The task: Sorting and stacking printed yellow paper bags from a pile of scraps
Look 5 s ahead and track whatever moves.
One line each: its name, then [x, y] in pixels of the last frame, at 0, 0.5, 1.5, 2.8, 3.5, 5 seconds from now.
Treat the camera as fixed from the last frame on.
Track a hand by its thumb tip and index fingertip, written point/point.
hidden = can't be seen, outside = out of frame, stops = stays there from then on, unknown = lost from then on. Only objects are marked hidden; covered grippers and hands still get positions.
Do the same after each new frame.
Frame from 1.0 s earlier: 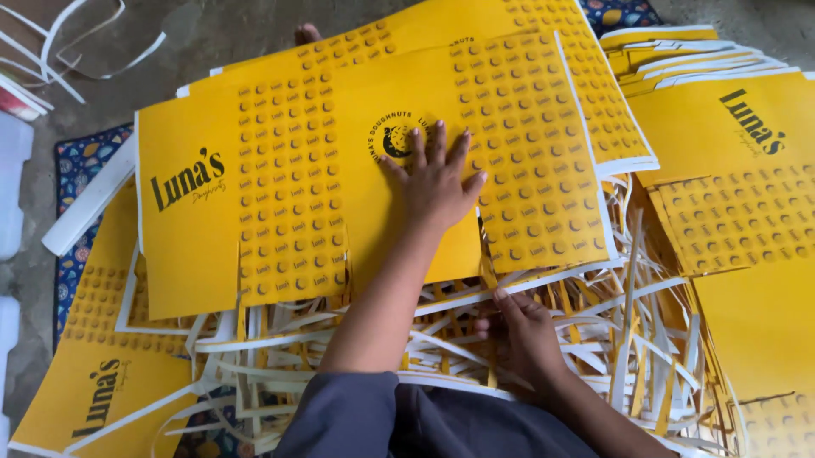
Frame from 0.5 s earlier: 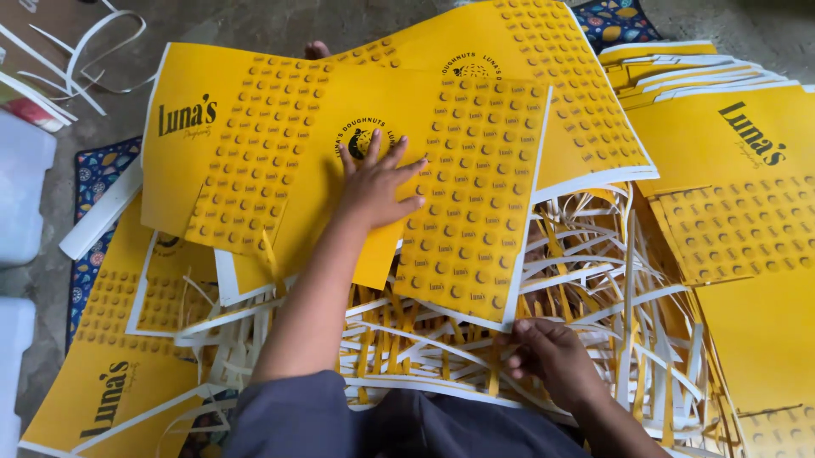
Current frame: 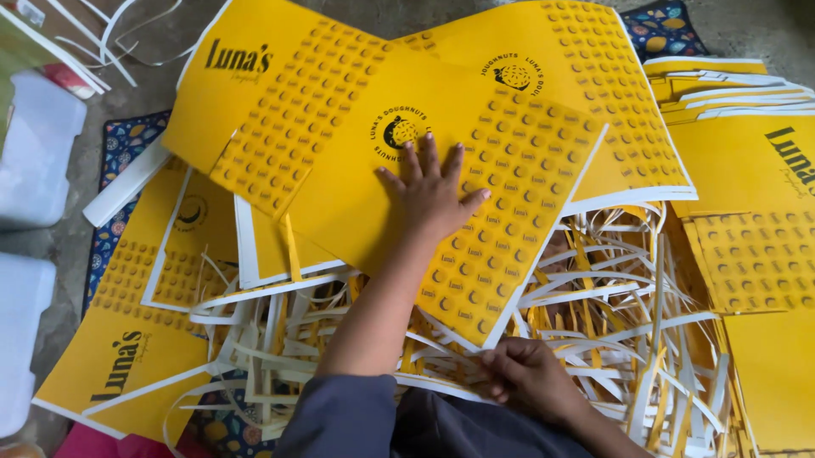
white paper edge strip: [550, 235] [539, 246] [525, 280] [512, 299] [507, 305] [509, 307]
left hand: [489, 186]/[456, 141] [485, 189]/[457, 144] [475, 216]/[456, 162] [467, 233]/[459, 177] stops
right hand: [485, 354]/[486, 372] [483, 356]/[486, 381] [501, 311]/[494, 325] [512, 302]/[512, 323] [505, 303]/[511, 321] [599, 233]/[583, 248]

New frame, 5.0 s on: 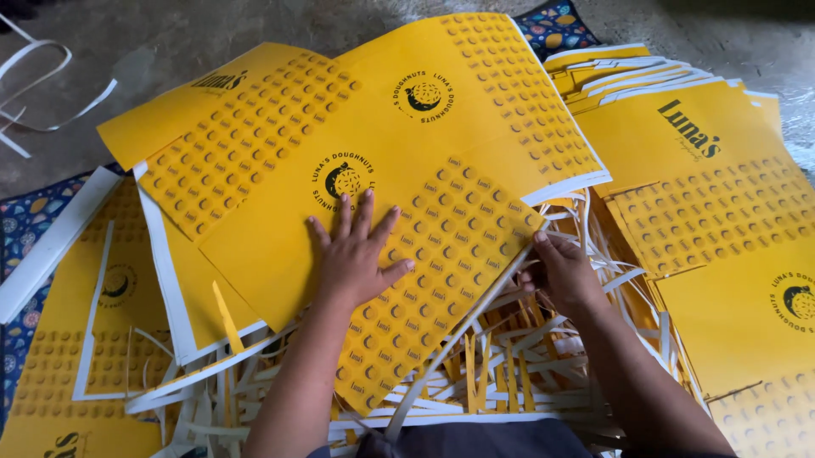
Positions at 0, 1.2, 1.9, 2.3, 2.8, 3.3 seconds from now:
yellow printed Luna's paper bag sheet: [318, 210] [324, 212] [335, 196] [363, 183] [749, 208] [754, 283]
white paper edge strip: [466, 323] [462, 335] [557, 359] [557, 359] hidden hidden
left hand: [411, 260]/[396, 208] [412, 261]/[397, 211] [450, 230]/[419, 183] [490, 292]/[460, 231] [597, 328]/[609, 280] [577, 316]/[591, 278]
right hand: [536, 233]/[526, 249] [539, 247]/[535, 259] [555, 280]/[567, 251] [553, 250]/[553, 256] [797, 408]/[788, 411] outside

